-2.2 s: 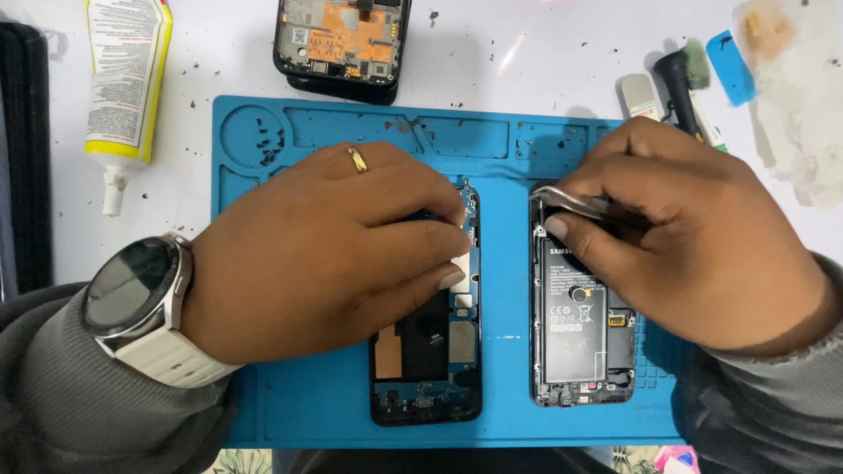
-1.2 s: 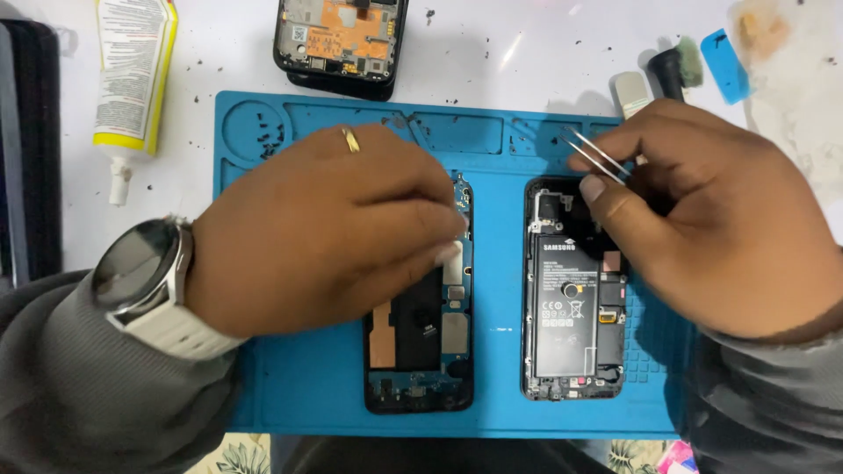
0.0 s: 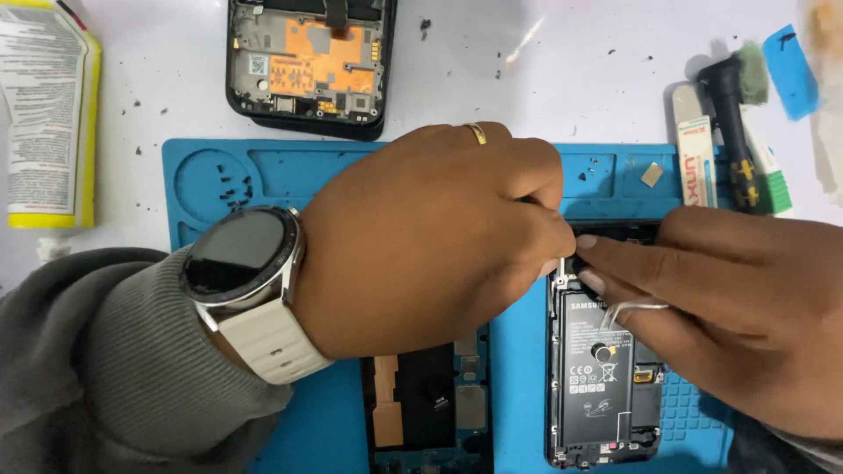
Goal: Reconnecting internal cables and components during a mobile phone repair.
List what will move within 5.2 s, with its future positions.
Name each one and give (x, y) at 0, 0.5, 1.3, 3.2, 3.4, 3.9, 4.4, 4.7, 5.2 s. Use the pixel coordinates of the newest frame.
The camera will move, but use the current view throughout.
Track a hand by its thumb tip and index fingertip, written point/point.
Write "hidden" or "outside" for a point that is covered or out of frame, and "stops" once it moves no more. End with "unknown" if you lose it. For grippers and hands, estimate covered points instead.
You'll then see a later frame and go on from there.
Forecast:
curved metal tweezers: (641, 307) (638, 317) (677, 309) (638, 418) (643, 422) (619, 402) (741, 259) (608, 425) outside
left hand: (551, 221)/(500, 265) (541, 235)/(517, 270) (548, 258)/(580, 252) (189, 65)/(301, 64) (214, 58)/(303, 69) (208, 51)/(308, 67) (223, 23)/outside outside/(386, 4) outside/(347, 114)
right hand: (643, 331)/(602, 252) (635, 339)/(597, 263) (668, 317)/(659, 308) (655, 444)/(648, 438) (664, 434)/(634, 428) (640, 441)/(665, 421) (692, 286)/(721, 275) outside/(634, 407) (653, 463)/(556, 436)

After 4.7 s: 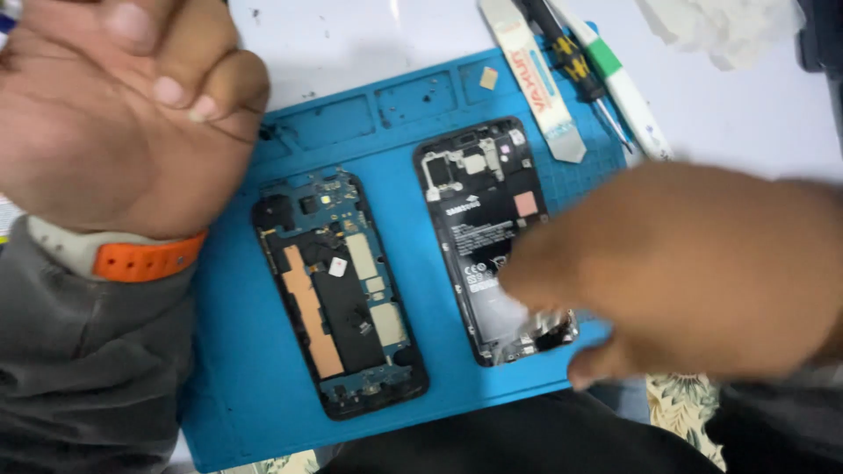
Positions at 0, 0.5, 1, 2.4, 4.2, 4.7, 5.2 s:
curved metal tweezers: (533, 329) (544, 364) (465, 327) (504, 191) (351, 274) (321, 274) (470, 72)
phone frame with Samsung battery: (494, 241) (500, 258) (501, 252) (488, 261) (468, 267) stops
rear camera module: (320, 244) (320, 244) (320, 244) (320, 244) (315, 250) (303, 252) (437, 165)
left hand: outside/(101, 5) (4, 2)/(76, 79) outside/(35, 79) outside/(90, 80) unknown
right hand: (589, 369)/(553, 307) (570, 349)/(470, 342) (591, 287)/(456, 294) (491, 222)/(464, 134) (359, 272)/(326, 250) (337, 264)/(317, 247) (422, 127)/(437, 135)

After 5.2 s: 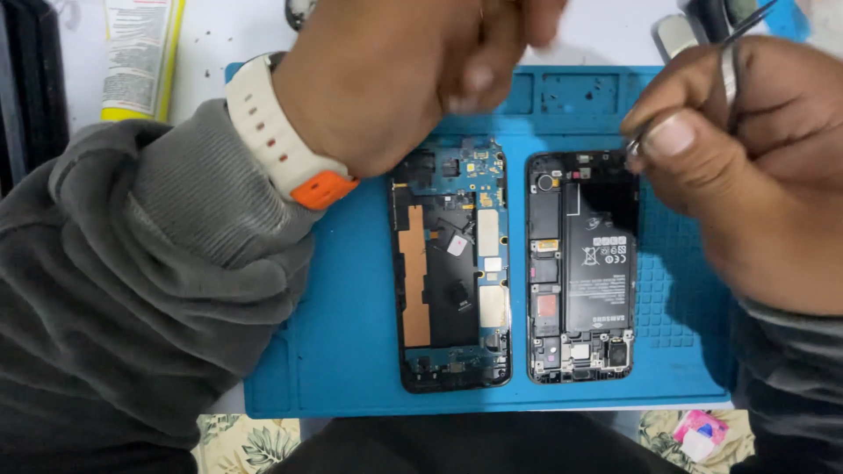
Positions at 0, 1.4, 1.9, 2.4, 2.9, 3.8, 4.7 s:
curved metal tweezers: (728, 68) (621, 320) (751, 216) (708, 194) (634, 236) (624, 353) (575, 401)
rear camera module: (635, 154) hidden (647, 196) (631, 189) hidden hidden hidden
left hand: (507, 8)/(523, 50) (556, 48)/(524, 93) (604, 134)/(640, 155) (607, 171)/(633, 174) (609, 179)/(603, 193) (563, 45)/(567, 76) (566, 51)/(572, 78)
right hand: (644, 112)/(637, 125) (634, 322)/(571, 312) (634, 194)/(637, 170) (586, 185)/(615, 160) (605, 227)/(588, 174) (636, 364)/(590, 351) (605, 380)/(622, 384)

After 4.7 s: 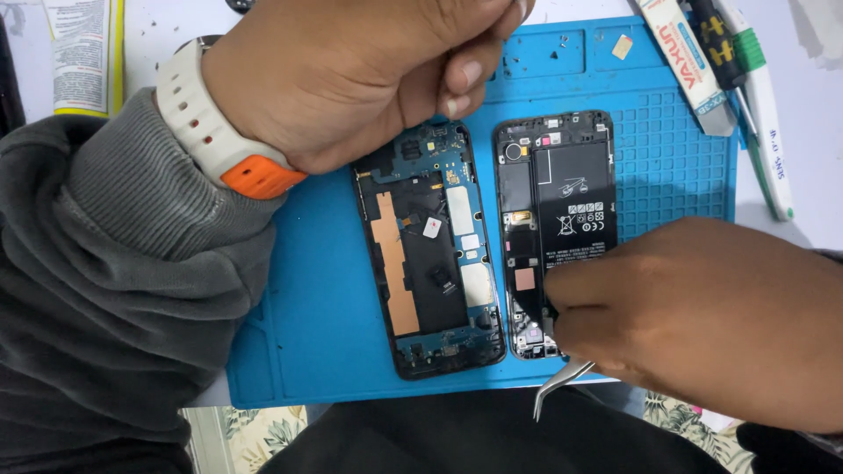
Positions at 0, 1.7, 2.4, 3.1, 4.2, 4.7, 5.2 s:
curved metal tweezers: (566, 377) (604, 162) (499, 270) (506, 273) (707, 85) (708, 314) (734, 221)
blue motherboard: (469, 242) (469, 242) (469, 242) (468, 239) (503, 260) (480, 312) (405, 263)
rear camera module: hidden (557, 165) (509, 214) (460, 263) (575, 122) (582, 184) (609, 174)
left hand: outside/(514, 32) (445, 201)/(438, 219) outside (383, 135)/(375, 106) (381, 101)/(396, 94) (421, 152)/(435, 150) (352, 187)/(514, 228)
right hand: (597, 354)/(614, 356) (557, 178)/(573, 166) (492, 296)/(464, 234) (478, 282)/(480, 265) (606, 123)/(608, 93) (587, 262)/(606, 188) (600, 210)/(635, 161)

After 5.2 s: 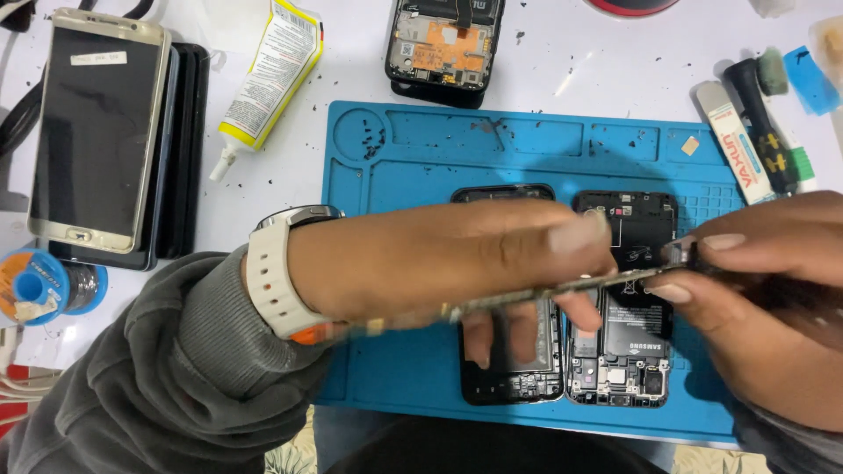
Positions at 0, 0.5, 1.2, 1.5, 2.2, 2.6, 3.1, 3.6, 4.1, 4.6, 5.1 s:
curved metal tweezers: (797, 309) (784, 307) (765, 302) (770, 253) (703, 263) (695, 258) (717, 247) (739, 247) (789, 223) (548, 296) (518, 311)
blue motherboard: (507, 299) (505, 276) (546, 299) (559, 305) (561, 299) (557, 292) (563, 271) (566, 271) (482, 212) (450, 185) (462, 192)
rear camera module: (682, 253) (718, 209) (642, 240) (635, 239) (627, 244) (615, 245) (597, 210) (576, 171) (553, 128) (496, 86) (518, 108)
left hand: (588, 242)/(617, 285) (574, 249)/(648, 207) (608, 254)/(624, 223) (617, 273)/(647, 221) (625, 263)/(647, 256) (615, 255)/(616, 278) (609, 242)/(624, 232) (611, 249)/(605, 239) (530, 125)/(536, 114) (476, 84)/(481, 89) (502, 93)/(466, 123)
right hand: (670, 282)/(708, 246) (709, 231)/(743, 197) (653, 253)/(667, 216) (641, 244)/(662, 228) (649, 253)/(646, 264) (630, 261)/(652, 230) (621, 255)/(638, 217) (622, 250)/(648, 222) (661, 222)/(676, 187) (550, 285)/(532, 242) (543, 276)/(515, 265)

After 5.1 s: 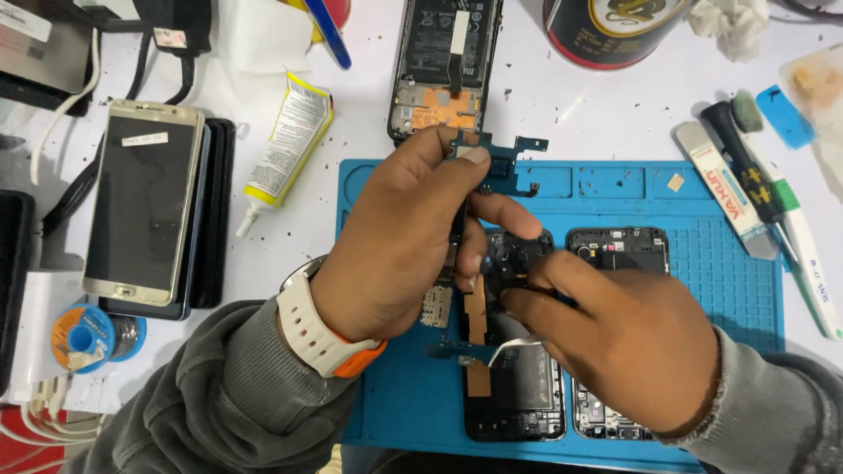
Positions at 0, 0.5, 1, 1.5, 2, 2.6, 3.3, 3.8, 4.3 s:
curved metal tweezers: (519, 345) (639, 315) (837, 267) (814, 232) (760, 234) (750, 224) (751, 241) (756, 249) (762, 257)
blue motherboard: (454, 244) (474, 265) (559, 339) (507, 257) stops
rear camera module: (501, 167) (551, 208) hidden hidden hidden (583, 229) stops
tiny front camera module: (503, 292) (632, 271) (673, 246) (640, 249) (622, 264) (615, 262) (614, 257) (620, 261) (620, 265)
left hand: (486, 156)/(456, 182) (507, 161)/(497, 211) (585, 411)/(606, 286) (577, 310)/(571, 256) (571, 302)/(567, 249) (519, 285)/(574, 273) (496, 306)/(580, 279) (544, 285)/(592, 281) (536, 285)/(591, 275)
right hand: (541, 310)/(514, 301) (663, 270)/(656, 257) (690, 253)/(709, 239) (659, 255)/(663, 244) (638, 263)/(633, 248) (624, 267)/(636, 257) (620, 262)/(642, 260) (625, 269)/(647, 266) (633, 276)/(652, 268)

